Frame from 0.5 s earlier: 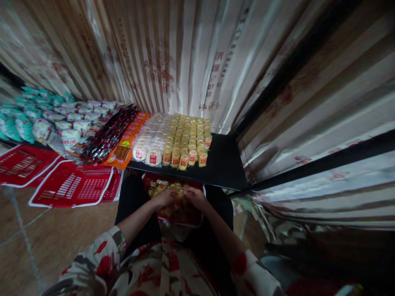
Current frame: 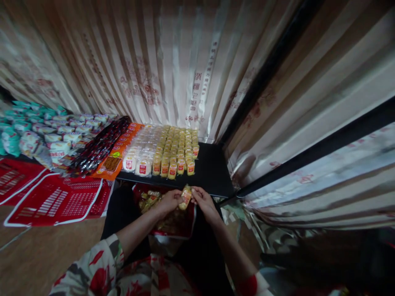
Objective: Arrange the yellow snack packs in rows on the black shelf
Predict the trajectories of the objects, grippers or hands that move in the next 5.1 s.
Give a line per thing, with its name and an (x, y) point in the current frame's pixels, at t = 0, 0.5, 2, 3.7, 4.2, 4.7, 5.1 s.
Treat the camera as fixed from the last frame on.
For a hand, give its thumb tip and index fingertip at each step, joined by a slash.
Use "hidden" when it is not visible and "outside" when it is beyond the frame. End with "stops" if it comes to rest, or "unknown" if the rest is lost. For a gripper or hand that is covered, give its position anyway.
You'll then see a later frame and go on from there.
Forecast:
yellow snack pack with red label: (185, 197) (206, 175) (197, 155) stops
yellow snack pack with red label: hidden hidden hidden hidden hidden (190, 203) (203, 178)
left hand: (188, 198)/(187, 198) (201, 183)/(199, 175) (204, 164)/(202, 160) unknown
right hand: (192, 189)/(190, 190) (209, 177)/(209, 175) (199, 158)/(200, 153) (175, 212)/(170, 206) (180, 203)/(179, 198) (191, 205)/(193, 200) (205, 178)/(208, 174)

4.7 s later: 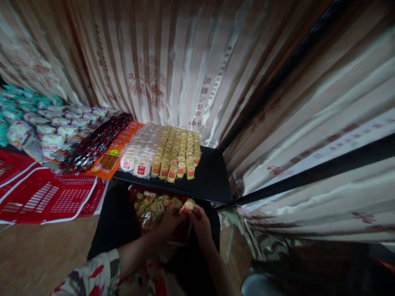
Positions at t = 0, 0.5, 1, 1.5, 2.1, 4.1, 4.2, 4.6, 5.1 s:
yellow snack pack with red label: (187, 207) (203, 183) (202, 168) (198, 163) stops
yellow snack pack with red label: hidden hidden hidden hidden hidden hidden hidden (181, 206) (200, 193)
left hand: (187, 216)/(183, 211) (198, 196)/(197, 185) (199, 185)/(199, 177) (192, 182)/(195, 174) (190, 183)/(193, 174) (173, 207)/(173, 205) (173, 207)/(172, 207) (178, 213)/(176, 211) (191, 201)/(196, 197)
right hand: (190, 211)/(191, 206) (206, 184)/(209, 180) (205, 169)/(207, 165) (199, 167)/(201, 161) (197, 167)/(197, 161) unknown

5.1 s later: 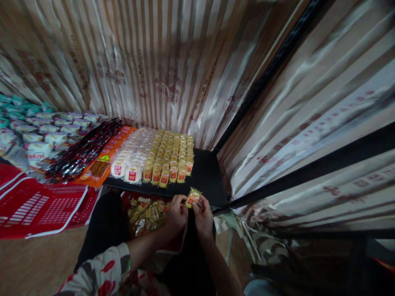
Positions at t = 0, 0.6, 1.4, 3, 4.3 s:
yellow snack pack with red label: (193, 197) (193, 175) (190, 172) stops
yellow snack pack with red label: hidden hidden hidden (169, 223) (209, 169)
left hand: (183, 207)/(188, 202) (186, 191)/(186, 180) (182, 190)/(185, 179) (159, 228)/(167, 219) (203, 174)/(202, 174)
right hand: (194, 202)/(197, 195) (195, 178)/(198, 173) (191, 175)/(192, 171) (174, 230)/(172, 221) (214, 168)/(210, 170)

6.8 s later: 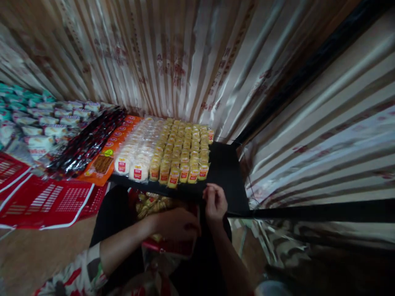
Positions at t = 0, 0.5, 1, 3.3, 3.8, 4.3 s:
yellow snack pack with red label: hidden hidden (170, 230) (178, 239) stops
left hand: (193, 234)/(202, 242) (167, 236)/(170, 235) (165, 241)/(172, 226) (174, 233)/(174, 226) (174, 233)/(173, 224) (171, 234)/(173, 220)

